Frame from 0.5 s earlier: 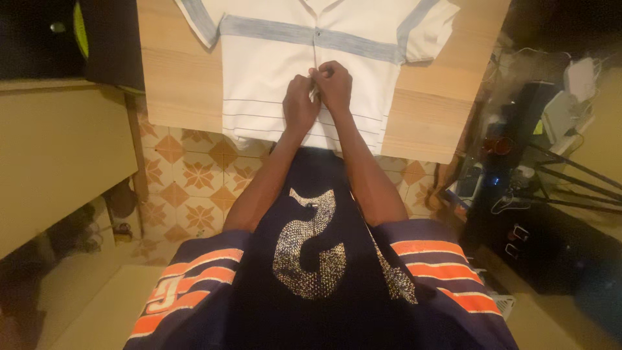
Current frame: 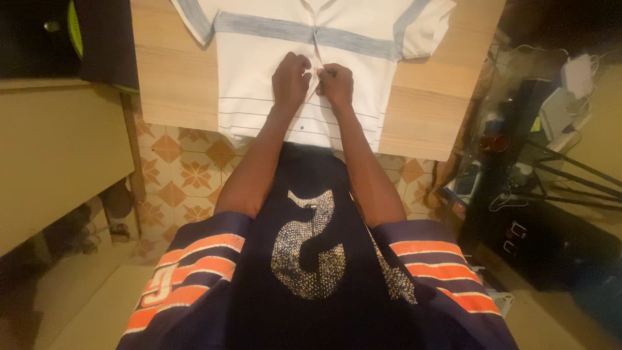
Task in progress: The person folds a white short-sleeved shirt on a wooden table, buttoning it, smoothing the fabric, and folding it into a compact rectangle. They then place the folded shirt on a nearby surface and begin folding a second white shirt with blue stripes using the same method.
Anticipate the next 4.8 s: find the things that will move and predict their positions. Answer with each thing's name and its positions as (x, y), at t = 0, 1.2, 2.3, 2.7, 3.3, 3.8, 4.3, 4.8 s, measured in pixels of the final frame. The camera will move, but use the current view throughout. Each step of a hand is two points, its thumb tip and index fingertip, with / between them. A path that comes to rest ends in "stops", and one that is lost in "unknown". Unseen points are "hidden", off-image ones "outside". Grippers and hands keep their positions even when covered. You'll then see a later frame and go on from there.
white short-sleeved shirt with blue stripe: (311, 53) (315, 51) (314, 46) (312, 48) (314, 47) (315, 48) (308, 35) (309, 42)
left hand: (309, 74)/(307, 67) (316, 3)/outside outside/(318, 0) (318, 5)/(321, 8) outside/(320, 2) (317, 1)/(316, 2) outside outside/(170, 1)
right hand: (319, 69)/(318, 71) (333, 4)/(334, 14) (329, 6)/(327, 13) (330, 10)/(326, 12) (324, 3)/(325, 12) (327, 5)/(325, 9) outside outside

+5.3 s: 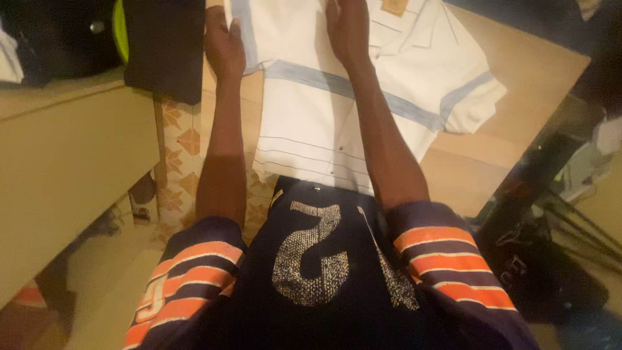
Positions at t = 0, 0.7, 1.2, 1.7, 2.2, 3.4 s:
white short-sleeved shirt with blue stripe: (358, 92) (379, 97) (382, 90) (391, 93) (365, 95) (347, 98)
left hand: (235, 19)/(219, 4) (463, 98)/(475, 93) (486, 73)/(484, 72) (480, 78)/(495, 61) (358, 88)/(348, 48) (264, 139)/(251, 140)
right hand: (340, 9)/(342, 0) (471, 126)/(493, 124) (464, 136)/(467, 137) (472, 140)/(488, 138) (405, 106)/(442, 85) (392, 170)/(409, 166)

